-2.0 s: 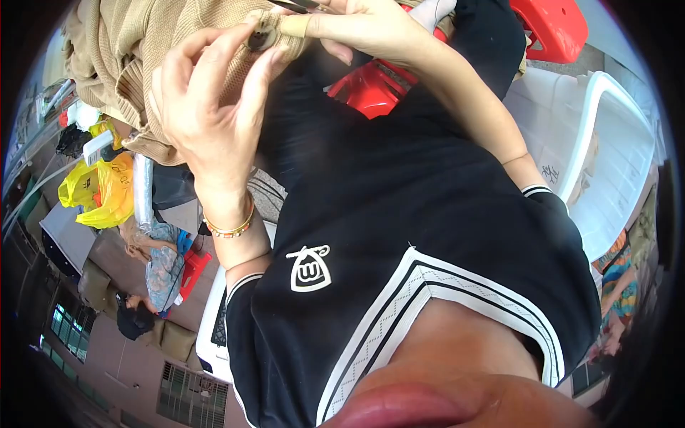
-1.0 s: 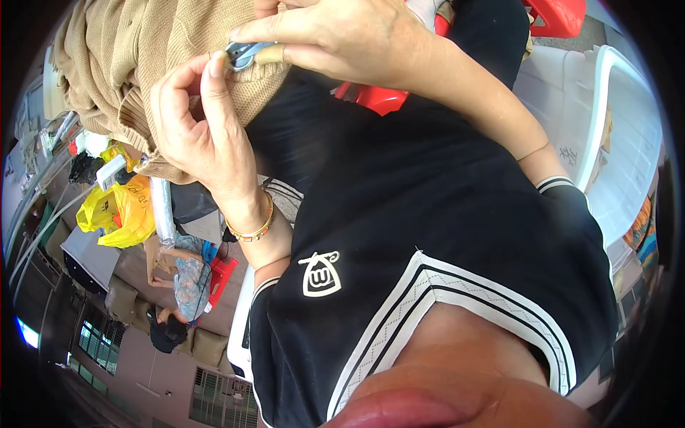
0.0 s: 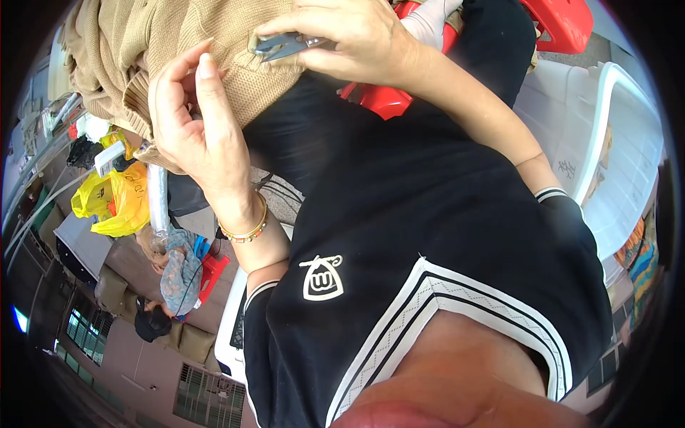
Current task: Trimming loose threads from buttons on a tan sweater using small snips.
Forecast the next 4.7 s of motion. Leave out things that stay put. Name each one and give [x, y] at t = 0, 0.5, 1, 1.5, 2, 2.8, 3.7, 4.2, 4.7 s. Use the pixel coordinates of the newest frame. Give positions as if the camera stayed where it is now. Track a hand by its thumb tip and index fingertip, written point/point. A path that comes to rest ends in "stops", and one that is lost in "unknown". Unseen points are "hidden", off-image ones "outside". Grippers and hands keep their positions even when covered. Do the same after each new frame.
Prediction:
tan knit buttoned sweater: [166, 48] [170, 39] [173, 35] [172, 32] [173, 33] [170, 30] [197, 86] [179, 111] [153, 111]
small metal thread snips: [294, 44] [303, 21] [303, 17] [309, 15] [307, 13] [288, 33] [352, 20] [275, 106] [242, 101]
left hand: [207, 57]/[205, 46] [228, 48]/[228, 41] [246, 43]/[237, 47] [225, 43]/[227, 32] [249, 45]/[241, 47] [242, 43]/[235, 44] [166, 127]/[147, 121] [220, 117]/[199, 112] [203, 112]/[194, 113]
right hand: [304, 39]/[271, 21] [292, 29]/[278, 19] [296, 27]/[273, 15] [283, 25]/[268, 11] [296, 28]/[276, 9] [310, 35]/[301, 13] [335, 37]/[316, 3] [280, 115]/[234, 86] [257, 91]/[214, 91]

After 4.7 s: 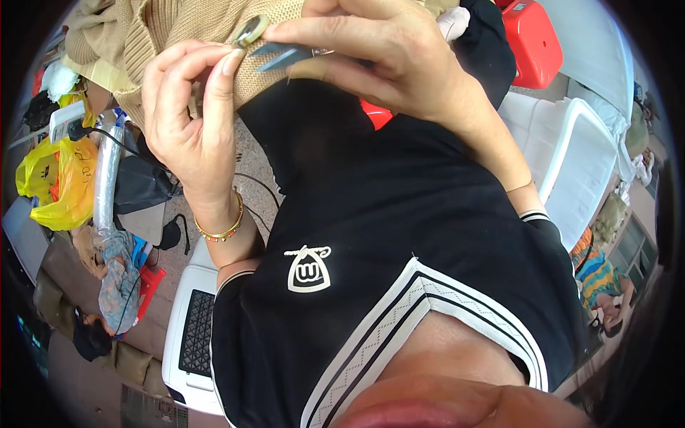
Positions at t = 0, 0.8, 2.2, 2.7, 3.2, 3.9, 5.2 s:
tan knit buttoned sweater: [177, 30] [159, 12] [203, 60] [242, 33] outside outside [239, 23]
small metal thread snips: [298, 53] [265, 32] [361, 15] [364, 15] [367, 14] [340, 0] hidden
left hand: [234, 56]/[224, 52] [205, 52]/[197, 46] [216, 107]/[195, 86] [233, 76]/[213, 13] [256, 32]/[246, 12] outside [185, 6]/outside
right hand: [311, 51]/[278, 28] [297, 21]/[283, 4] [330, 32]/[333, 11] outside [344, 31]/outside [350, 15]/outside [351, 9]/outside

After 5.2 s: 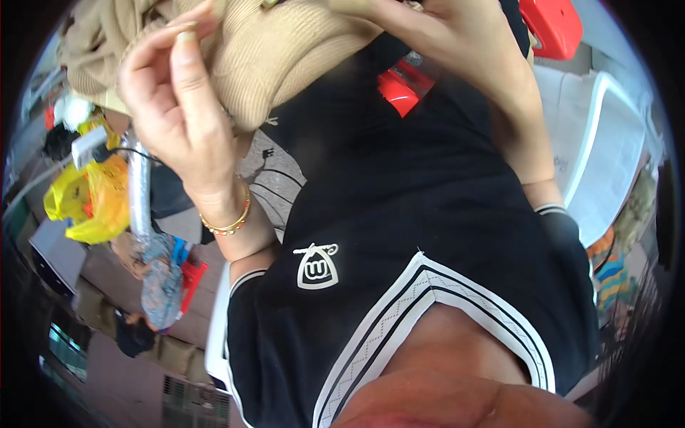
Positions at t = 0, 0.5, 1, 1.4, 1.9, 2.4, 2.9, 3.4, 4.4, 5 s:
tan knit buttoned sweater: [236, 48] [228, 80] [215, 38] [203, 19] [202, 4] outside outside outside [212, 62] [216, 23]
small metal thread snips: hidden [370, 9] [356, 18] [347, 25] [358, 10] [364, 17] [339, 19] [341, 23] hidden [386, 24]
left hand: [179, 41]/[174, 25] [230, 132]/[220, 110] [270, 84]/[248, 56] [274, 66]/[256, 44] [257, 43]/[252, 40] [257, 22]/[256, 20] [267, 17]/[256, 14] [253, 45]/[238, 37] [211, 103]/[178, 100] [301, 66]/[270, 52]
right hand: [344, 15]/outside [334, 35]/[338, 13] outside [330, 50]/[306, 20] [311, 23]/[289, 6] [356, 38]/outside [343, 27]/outside [338, 37]/[301, 6] outside [361, 46]/outside

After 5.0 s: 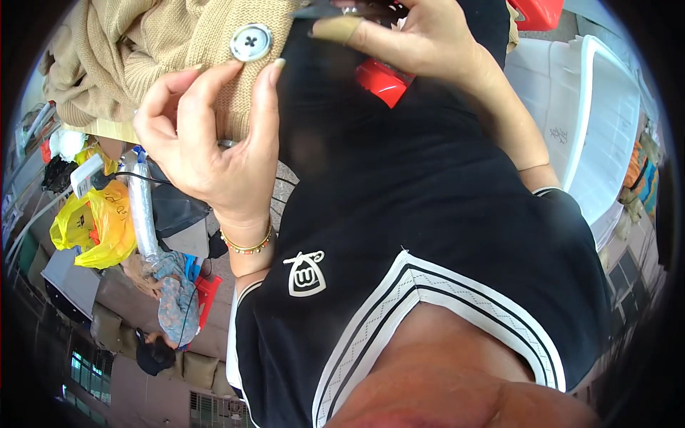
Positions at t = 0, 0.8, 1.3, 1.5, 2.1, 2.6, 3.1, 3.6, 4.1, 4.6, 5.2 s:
tan knit buttoned sweater: [177, 43] [143, 21] [144, 21] [135, 20] [124, 22] [119, 31] [110, 38] [179, 97] [202, 100] [154, 90] [141, 82]
small metal thread snips: [342, 11] outside [328, 16] [294, 39] [273, 7] [256, 9] [244, 9] [254, 48] [264, 82] [298, 50] [269, 32]
left hand: [269, 68]/[232, 61] [242, 44]/[231, 39] [192, 39]/[182, 42] [188, 43]/[176, 41] [181, 40]/[167, 37] [193, 40]/[186, 32] [185, 34]/[177, 26] [129, 136]/[137, 126] [234, 132]/[213, 109] [231, 92]/[211, 74] [213, 98]/[203, 92]
right hand: [322, 38]/outside [245, 26]/[220, 8] [309, 49]/[275, 1] [298, 42]/[262, 9] [288, 20]/outside [295, 10]/outside [281, 8]/outside [306, 21]/outside [280, 98]/[213, 67] [292, 64]/[241, 39] [243, 64]/[215, 54]

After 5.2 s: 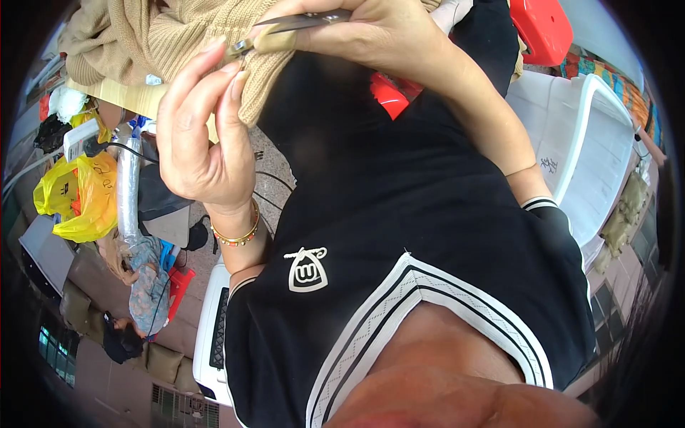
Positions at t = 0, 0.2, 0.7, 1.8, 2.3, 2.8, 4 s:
tan knit buttoned sweater: [171, 37] [174, 29] [165, 32] [199, 32] [221, 74] [223, 81] [256, 49]
small metal thread snips: [310, 19] [310, 22] [273, 40] hidden outside [383, 36] [463, 66]
left hand: [239, 72]/[233, 62] [234, 62]/[222, 56] [231, 62]/[213, 60] [273, 93]/[227, 69] [182, 148]/[177, 152] [150, 161]/[144, 174] [147, 140]/[138, 145]
right hand: [278, 45]/[252, 29] [287, 49]/outside [311, 38]/[298, 15] [361, 15]/outside [375, 8]/outside [374, 38]/[384, 10] [441, 58]/[440, 51]

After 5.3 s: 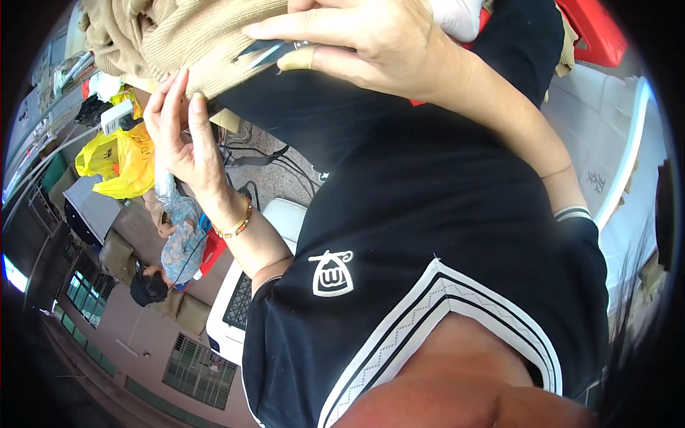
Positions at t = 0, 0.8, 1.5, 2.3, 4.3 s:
tan knit buttoned sweater: [187, 43] [207, 20] hidden hidden hidden
small metal thread snips: [280, 49] outside hidden hidden [541, 16]
right hand: [307, 44]/[263, 20] outside unknown

